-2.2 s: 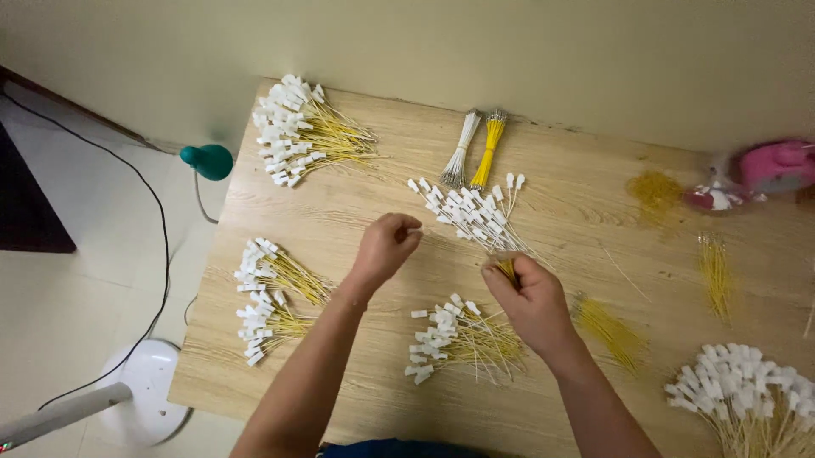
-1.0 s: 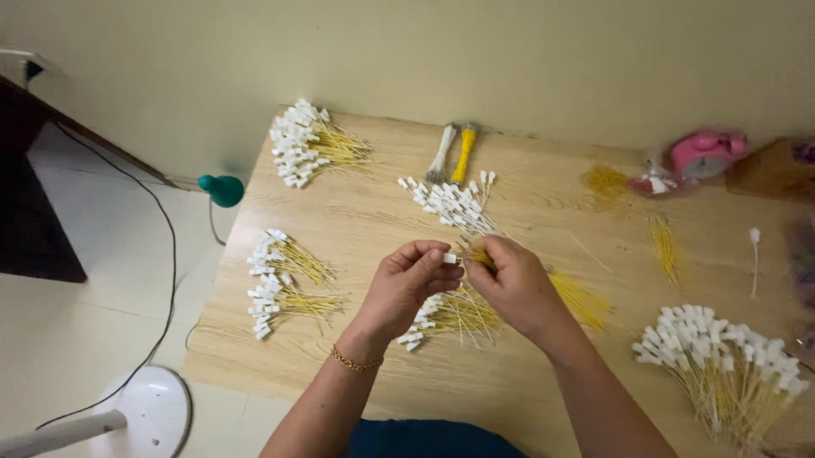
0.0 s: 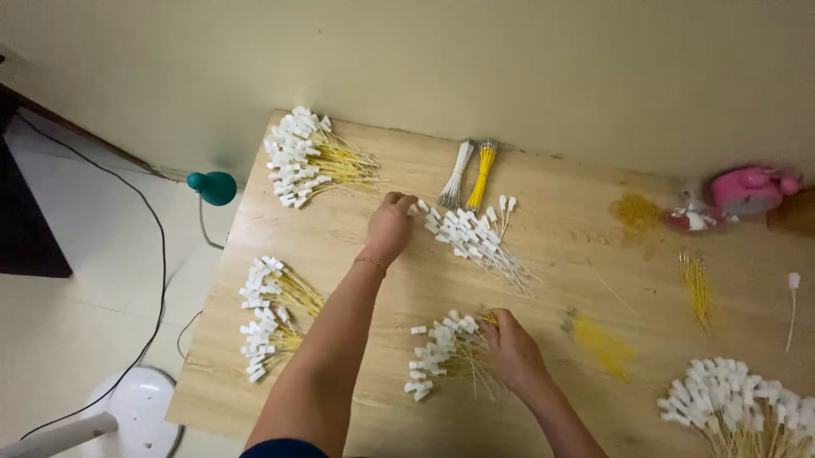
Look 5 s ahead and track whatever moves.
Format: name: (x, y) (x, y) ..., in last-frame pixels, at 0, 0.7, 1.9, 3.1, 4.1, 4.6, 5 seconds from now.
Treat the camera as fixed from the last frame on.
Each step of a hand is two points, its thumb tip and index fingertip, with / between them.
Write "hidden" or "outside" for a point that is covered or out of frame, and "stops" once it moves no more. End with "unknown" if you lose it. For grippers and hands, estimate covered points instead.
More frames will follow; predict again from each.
small bunch of yellow wires: (490, 319) (506, 299) (525, 359) (477, 321) (524, 315) (515, 340) (530, 372)
wire with white connector: hidden (459, 284) (480, 347) (460, 318) hidden hidden hidden
wire with white connector: hidden hidden hidden hidden hidden (478, 336) (491, 363)
left hand: (413, 218)/(415, 202) (455, 289)/(461, 276) (454, 333)/(466, 326) (452, 307)/(453, 297) (432, 238)/(429, 226) (475, 338)/(471, 322) (490, 368)/(487, 352)
right hand: (486, 328)/(489, 322) (492, 308)/(494, 309) (503, 366)/(509, 362) (476, 329)/(481, 335) (518, 322)/(513, 307) (494, 349)/(492, 348) (500, 379)/(503, 377)

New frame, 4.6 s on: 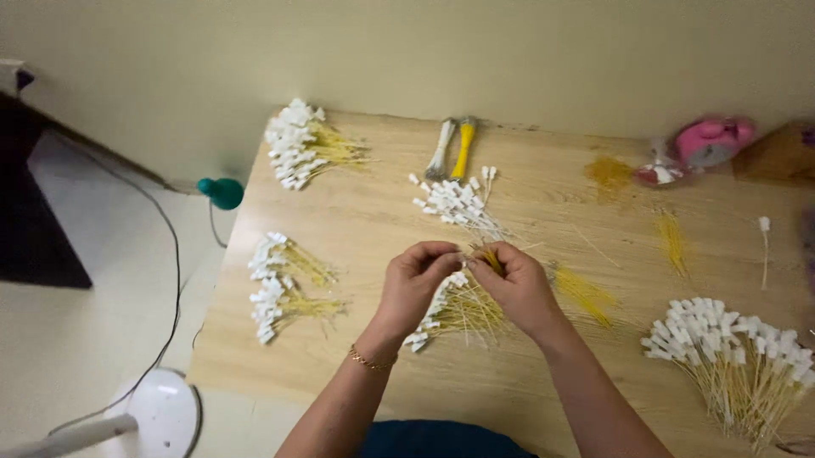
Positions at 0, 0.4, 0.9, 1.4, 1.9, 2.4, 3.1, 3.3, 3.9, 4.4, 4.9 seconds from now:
small bunch of yellow wires: (490, 257) (501, 275) (506, 274) (510, 280) (510, 282) (487, 286) (468, 281) (488, 260) (504, 247) (502, 265) (503, 268)
wire with white connector: (461, 258) (471, 272) (475, 274) (474, 277) (479, 284) (471, 291) hidden hidden hidden hidden hidden
wire with white connector: hidden hidden hidden hidden hidden hidden hidden hidden (450, 236) (470, 263) (471, 266)
left hand: (458, 259)/(455, 249) (470, 275)/(468, 266) (472, 277)/(472, 267) (457, 273)/(460, 263) (458, 277)/(466, 269) (456, 283)/(459, 280) (411, 190)/(417, 178) (410, 192)/(413, 188) (445, 240)/(450, 227) (465, 268)/(468, 263) (464, 272)/(470, 266)
right hand: (473, 266)/(473, 267) (478, 283)/(481, 282) (484, 281)/(484, 283) (493, 287)/(495, 282) (498, 290)/(491, 282) (483, 298)/(484, 295) (470, 292)/(463, 284) (488, 268)/(483, 250) (488, 253)/(488, 248) (483, 272)/(480, 272) (484, 275)/(480, 267)

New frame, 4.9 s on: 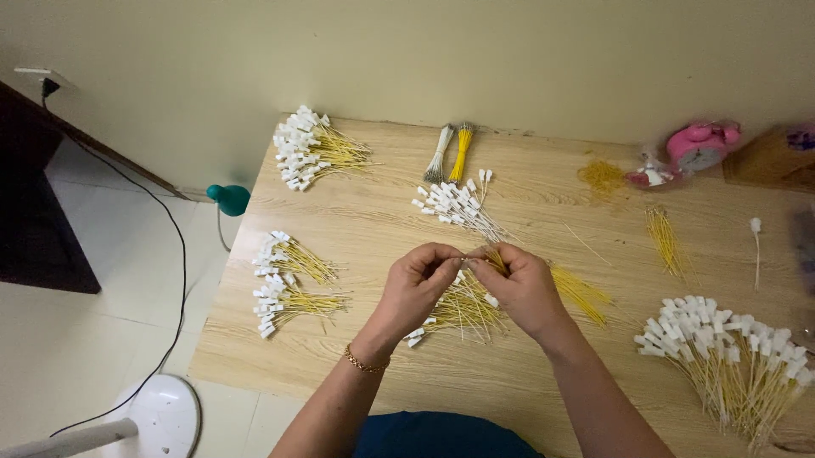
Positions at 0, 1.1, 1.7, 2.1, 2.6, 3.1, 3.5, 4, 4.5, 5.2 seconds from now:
small bunch of yellow wires: (495, 260) (496, 267) (470, 267) (483, 256) (500, 242) (483, 264) (491, 275) (486, 278) (489, 276) (471, 273)
wire with white connector: hidden hidden hidden hidden (419, 200) (457, 262) (456, 273) stops
left hand: (457, 265)/(463, 259) (446, 257)/(454, 256) (444, 259)/(445, 256) (417, 209)/(424, 200) (420, 203)/(419, 194) (451, 265)/(454, 257) (446, 273)/(450, 261) (440, 270)/(450, 266) (443, 263)/(449, 260) (446, 271)/(450, 269)
right hand: (477, 267)/(473, 260) (479, 275)/(480, 274) (465, 276)/(467, 274) (469, 287)/(461, 284) (486, 249)/(485, 245) (469, 273)/(464, 270) (468, 285)/(467, 275) (474, 285)/(470, 280) (476, 283)/(476, 277) (465, 279)/(470, 278)

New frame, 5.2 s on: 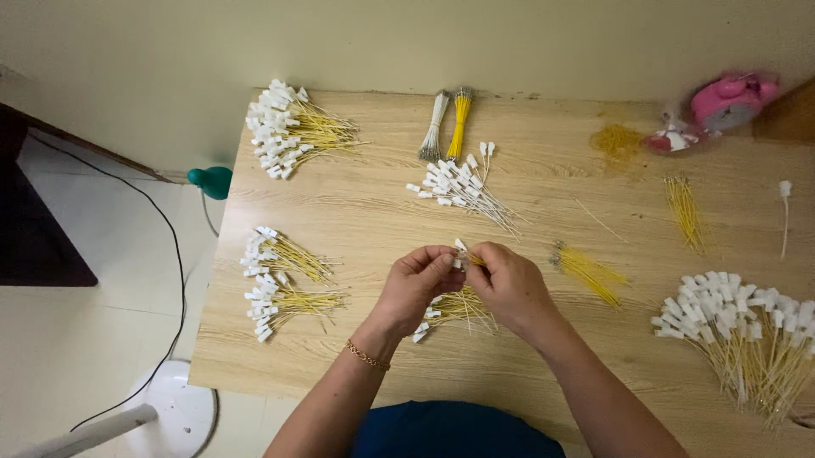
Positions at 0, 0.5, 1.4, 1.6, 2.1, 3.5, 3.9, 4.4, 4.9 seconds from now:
small bunch of yellow wires: (475, 260) (480, 259) (492, 258) (494, 270) (497, 276) hidden hidden hidden (476, 275)
wire with white connector: hidden hidden (453, 251) (456, 262) (460, 268) (461, 261) (461, 277) (458, 263) hidden
left hand: (447, 257)/(451, 255) (409, 198)/(413, 182) (441, 252)/(444, 229) (444, 261)/(446, 239) (448, 268)/(449, 250) (453, 270)/(453, 260) (446, 214)/(448, 203) (440, 221)/(437, 213) (448, 284)/(450, 269)
right hand: (468, 267)/(473, 264) (466, 280)/(462, 277) (482, 263)/(476, 256) (483, 281)/(482, 275) (485, 285)/(481, 278) (471, 279)/(472, 275) (480, 281)/(466, 271) (479, 272)/(471, 265) (465, 284)/(462, 277)

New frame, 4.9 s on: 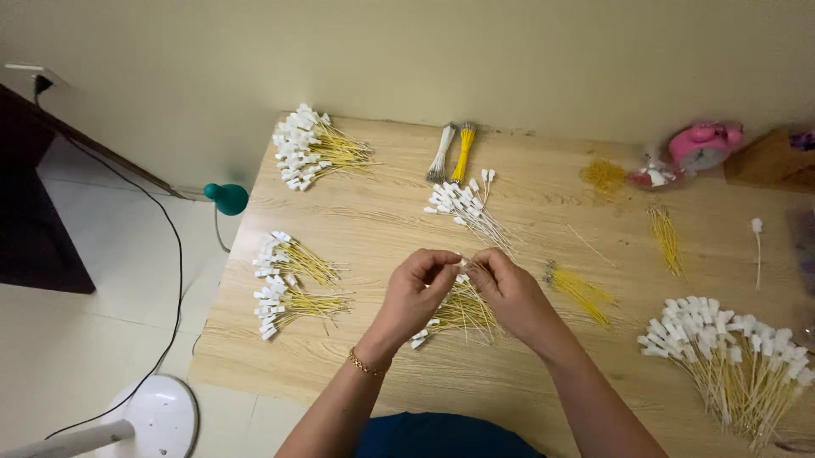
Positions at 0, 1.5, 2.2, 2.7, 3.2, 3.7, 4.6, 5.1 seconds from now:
small bunch of yellow wires: (480, 267) (499, 266) (491, 271) (492, 265) hidden hidden (502, 274) (506, 276)
left hand: (456, 272)/(458, 259) (450, 270)/(457, 264) (455, 268)/(459, 266) (457, 267)/(459, 264) (443, 234)/(443, 224) (448, 215)/(453, 210) (466, 269)/(467, 264) (468, 274)/(471, 271)
right hand: (470, 273)/(467, 270) (489, 281)/(484, 277) (480, 276)/(479, 275) (480, 269)/(481, 271) (474, 298)/(476, 306) (478, 300)/(473, 299) (488, 282)/(484, 277) (487, 279)/(481, 276)

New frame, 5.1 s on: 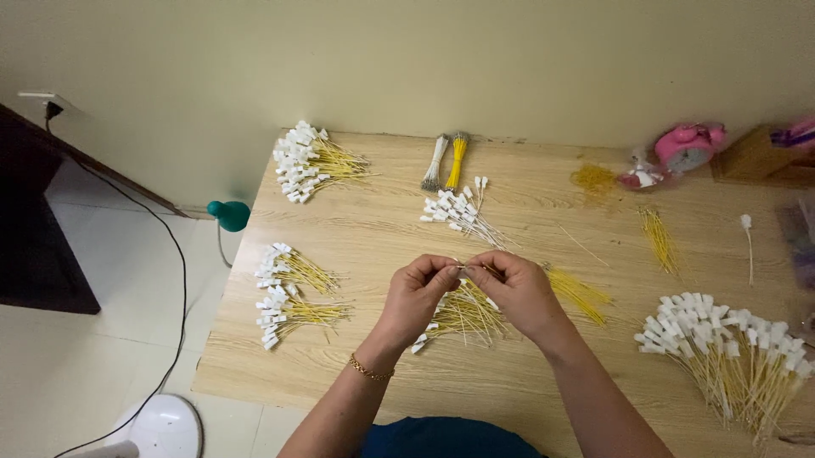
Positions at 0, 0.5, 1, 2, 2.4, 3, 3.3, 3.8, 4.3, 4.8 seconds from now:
small bunch of yellow wires: (490, 270) (497, 272) (499, 275) (514, 279) (572, 289) (632, 251) (651, 226) (662, 229) (515, 289) (476, 309)
wire with white connector: (461, 266) (461, 270) (461, 269) (476, 275) (545, 273) (611, 235) (629, 210) (595, 229) stops
wire with white connector: hidden hidden hidden hidden (452, 280) (440, 278) (443, 276) (449, 276) (479, 279) (467, 283)
left hand: (455, 270)/(458, 267) (443, 263)/(451, 261) (436, 261)/(447, 259) (445, 267)/(451, 259) (439, 267)/(445, 261) (432, 268)/(438, 262) (432, 267)/(439, 262) (438, 267)/(445, 262) (479, 285)/(483, 274) (465, 290)/(473, 281)
right hand: (472, 273)/(467, 270) (477, 278)/(474, 275) (477, 280)/(480, 277) (501, 282)/(499, 278) (558, 288)/(561, 288) (618, 246)/(618, 251) (638, 223)/(640, 231) (652, 227)/(656, 234) (514, 303)/(500, 286) (475, 318)/(462, 296)

